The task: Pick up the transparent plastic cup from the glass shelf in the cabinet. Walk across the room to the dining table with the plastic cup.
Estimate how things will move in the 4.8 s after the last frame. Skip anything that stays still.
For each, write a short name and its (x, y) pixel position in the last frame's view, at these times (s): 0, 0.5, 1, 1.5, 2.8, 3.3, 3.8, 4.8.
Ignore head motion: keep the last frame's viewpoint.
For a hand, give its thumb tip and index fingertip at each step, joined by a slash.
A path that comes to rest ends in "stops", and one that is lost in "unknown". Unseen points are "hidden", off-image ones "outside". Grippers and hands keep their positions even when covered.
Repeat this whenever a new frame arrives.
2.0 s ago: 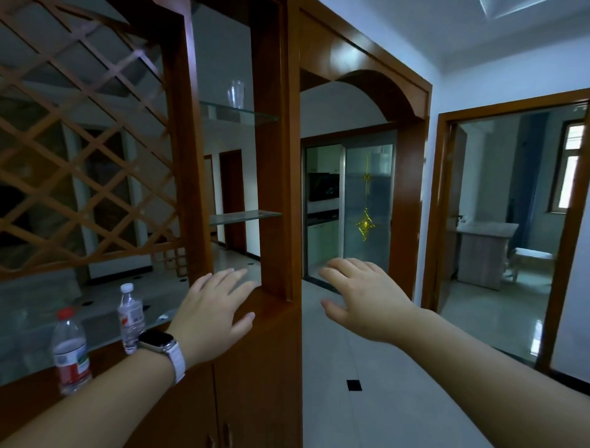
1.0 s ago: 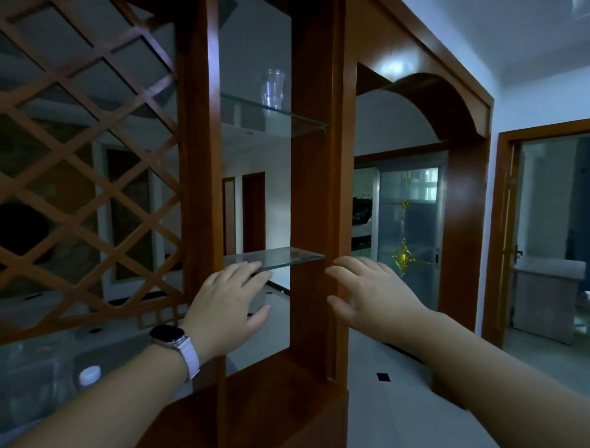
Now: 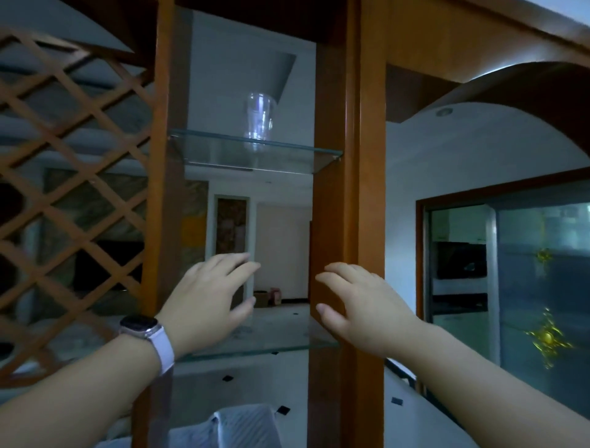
transparent plastic cup: (260, 116) (260, 116) (260, 116) (257, 114) (334, 256) (368, 355) outside hidden
left hand: (254, 298)/(257, 265) (249, 201)/(254, 170) (250, 90)/(240, 93) (255, 102)/(250, 114) (325, 254)/(324, 228) (358, 358)/(357, 322) outside/(394, 447) unknown
right hand: (316, 302)/(312, 269) (293, 196)/(294, 170) (275, 100)/(283, 106) (258, 113)/(266, 115) (337, 262)/(325, 252) (373, 373)/(357, 358) outside unknown

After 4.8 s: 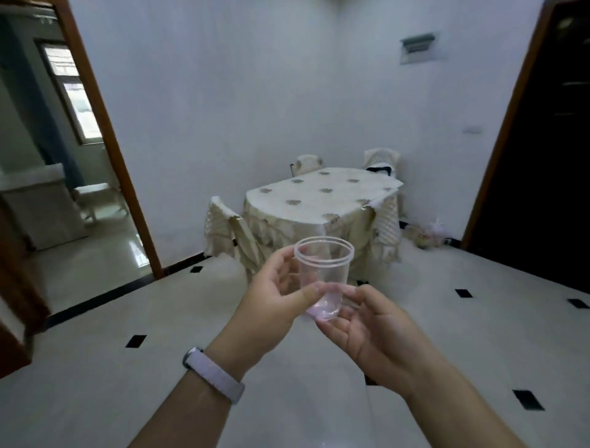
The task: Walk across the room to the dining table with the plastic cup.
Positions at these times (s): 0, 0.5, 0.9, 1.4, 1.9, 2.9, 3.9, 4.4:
transparent plastic cup: (324, 277) (474, 258) (457, 208) (476, 198) (525, 179) (499, 155) (457, 144) (416, 148)
left hand: (321, 290)/(310, 251) (481, 258)/(471, 233) (453, 203)/(454, 187) (473, 192)/(474, 181) (527, 172)/(524, 164) (498, 151)/(498, 142) (461, 142)/(457, 137) (419, 144)/(414, 141)
right hand: (337, 295)/(315, 287) (493, 266)/(468, 263) (464, 209)/(455, 210) (481, 194)/(473, 201) (531, 179)/(522, 182) (501, 154)/(496, 156) (464, 141)/(454, 146) (418, 147)/(414, 151)

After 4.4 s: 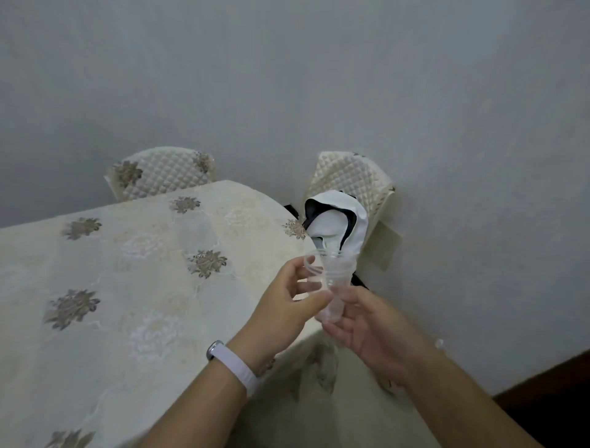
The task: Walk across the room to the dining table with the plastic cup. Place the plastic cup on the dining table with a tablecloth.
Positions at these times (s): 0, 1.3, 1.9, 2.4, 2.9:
transparent plastic cup: (330, 286) (274, 179) (257, 210) (256, 231) (259, 237)
left hand: (329, 295)/(320, 259) (278, 182)/(264, 171) (262, 214)/(251, 201) (263, 234)/(249, 226) (265, 240)/(250, 233)
right hand: (335, 296)/(323, 289) (283, 182)/(277, 183) (265, 212)/(260, 210) (265, 233)/(258, 232) (267, 241)/(261, 238)

